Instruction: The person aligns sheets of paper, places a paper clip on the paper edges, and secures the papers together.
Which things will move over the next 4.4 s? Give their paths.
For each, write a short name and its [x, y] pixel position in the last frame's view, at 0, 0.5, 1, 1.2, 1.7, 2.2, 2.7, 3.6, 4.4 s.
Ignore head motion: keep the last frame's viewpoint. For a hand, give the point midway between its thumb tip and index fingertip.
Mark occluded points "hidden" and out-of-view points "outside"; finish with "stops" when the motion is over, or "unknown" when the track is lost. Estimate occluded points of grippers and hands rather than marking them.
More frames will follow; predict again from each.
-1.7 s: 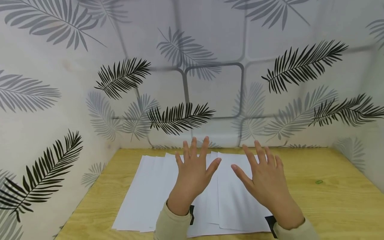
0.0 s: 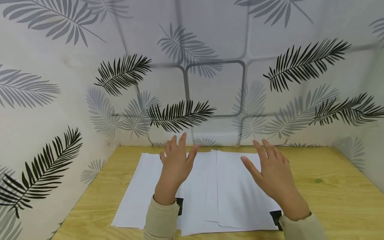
left hand: [193, 137] [187, 138] [183, 138] [181, 139] [178, 140] [174, 142] [169, 143] [154, 149] [146, 157]
right hand: [245, 147] [247, 147] [248, 147] [248, 148] [249, 148] [250, 150] [255, 152] [262, 158] [266, 164]

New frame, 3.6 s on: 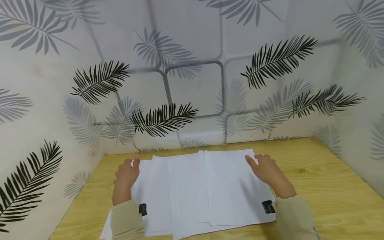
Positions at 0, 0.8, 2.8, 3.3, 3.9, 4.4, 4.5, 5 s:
left hand: [140, 156] [132, 164] [123, 181] [126, 180] [127, 179] [130, 179] [131, 179] [135, 177]
right hand: [246, 154] [252, 160] [256, 169] stops

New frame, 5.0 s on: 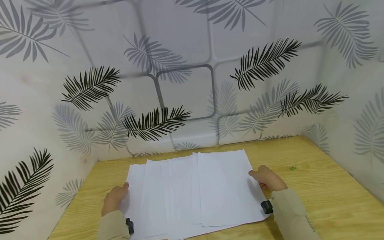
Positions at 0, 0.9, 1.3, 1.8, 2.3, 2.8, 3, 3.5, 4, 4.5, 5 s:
stack of white paper sheets: [187, 194] [191, 194] [194, 194] [196, 193] [197, 194] [199, 193] [200, 193] stops
left hand: [130, 182] [138, 180] [143, 178] [147, 178] [151, 178] [155, 178] [156, 177] [157, 177] [160, 176] [162, 177] [164, 176]
right hand: [251, 170] [250, 171] [250, 171] [249, 171] [248, 173] [247, 172] [247, 172] [247, 170] [245, 170] [243, 170] [240, 170]

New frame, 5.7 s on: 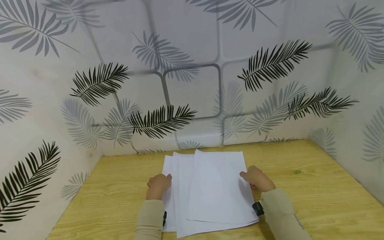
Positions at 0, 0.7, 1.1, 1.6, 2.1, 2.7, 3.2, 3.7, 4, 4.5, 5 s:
left hand: [169, 174] [173, 174] [175, 174] [178, 174] [181, 174] [182, 174] [184, 174] [187, 174] [188, 175] stops
right hand: [242, 172] [241, 172] [240, 172] [238, 172] [237, 172] [235, 171] [234, 172] stops

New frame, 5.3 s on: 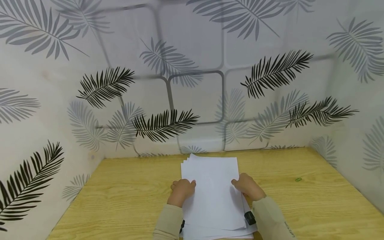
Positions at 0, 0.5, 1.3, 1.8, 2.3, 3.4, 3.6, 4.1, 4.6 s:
stack of white paper sheets: [213, 195] [212, 195] [212, 195] [211, 195] [212, 193] [213, 192] [213, 189] [213, 186] [213, 186]
left hand: [192, 180] [190, 177] [187, 174] [185, 172] [186, 172] [191, 176] stops

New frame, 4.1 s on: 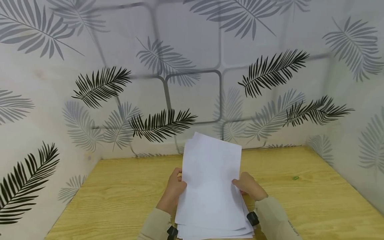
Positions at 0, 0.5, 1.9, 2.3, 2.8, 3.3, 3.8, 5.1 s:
stack of white paper sheets: [211, 186] [211, 186] [209, 159] [211, 154] [212, 155] [213, 157] [212, 157] [213, 160]
left hand: [187, 175] [187, 174] [186, 156] [186, 154] [186, 154] [190, 157] [190, 158] [189, 142]
right hand: [234, 177] [234, 178] [234, 153] [236, 153] [235, 154] [234, 154] [231, 153] [233, 140]

